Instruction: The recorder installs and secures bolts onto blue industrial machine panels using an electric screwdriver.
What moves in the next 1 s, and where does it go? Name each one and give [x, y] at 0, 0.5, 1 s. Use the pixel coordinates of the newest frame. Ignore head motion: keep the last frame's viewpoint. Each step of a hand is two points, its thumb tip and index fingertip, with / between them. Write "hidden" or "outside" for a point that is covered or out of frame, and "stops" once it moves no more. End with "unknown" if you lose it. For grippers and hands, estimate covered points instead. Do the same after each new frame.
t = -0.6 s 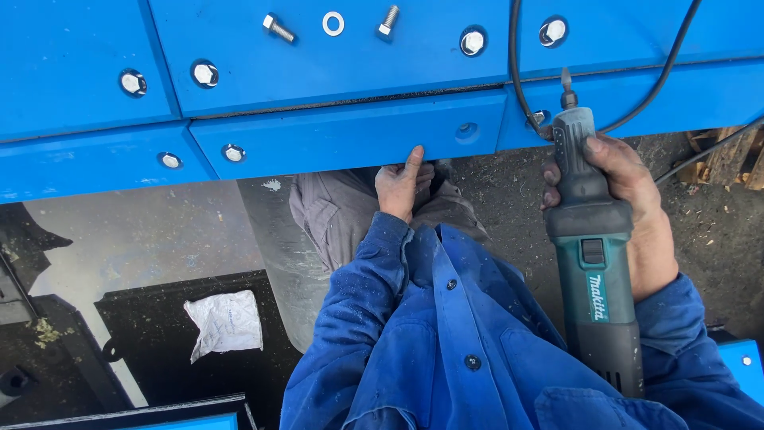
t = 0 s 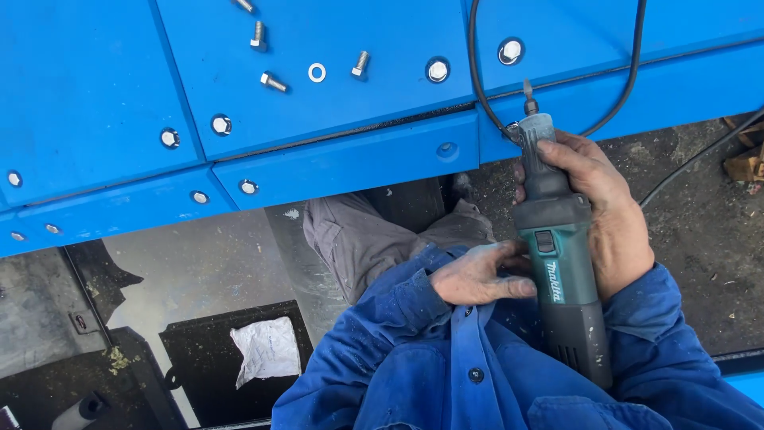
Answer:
teal Makita corded die grinder: [554, 227] [471, 217] [521, 141]
left hand: [525, 273]/[529, 246] [530, 279]/[510, 215] [490, 244]/[474, 215]
right hand: [539, 143]/[523, 141] [465, 253]/[490, 176] [510, 178]/[533, 87]

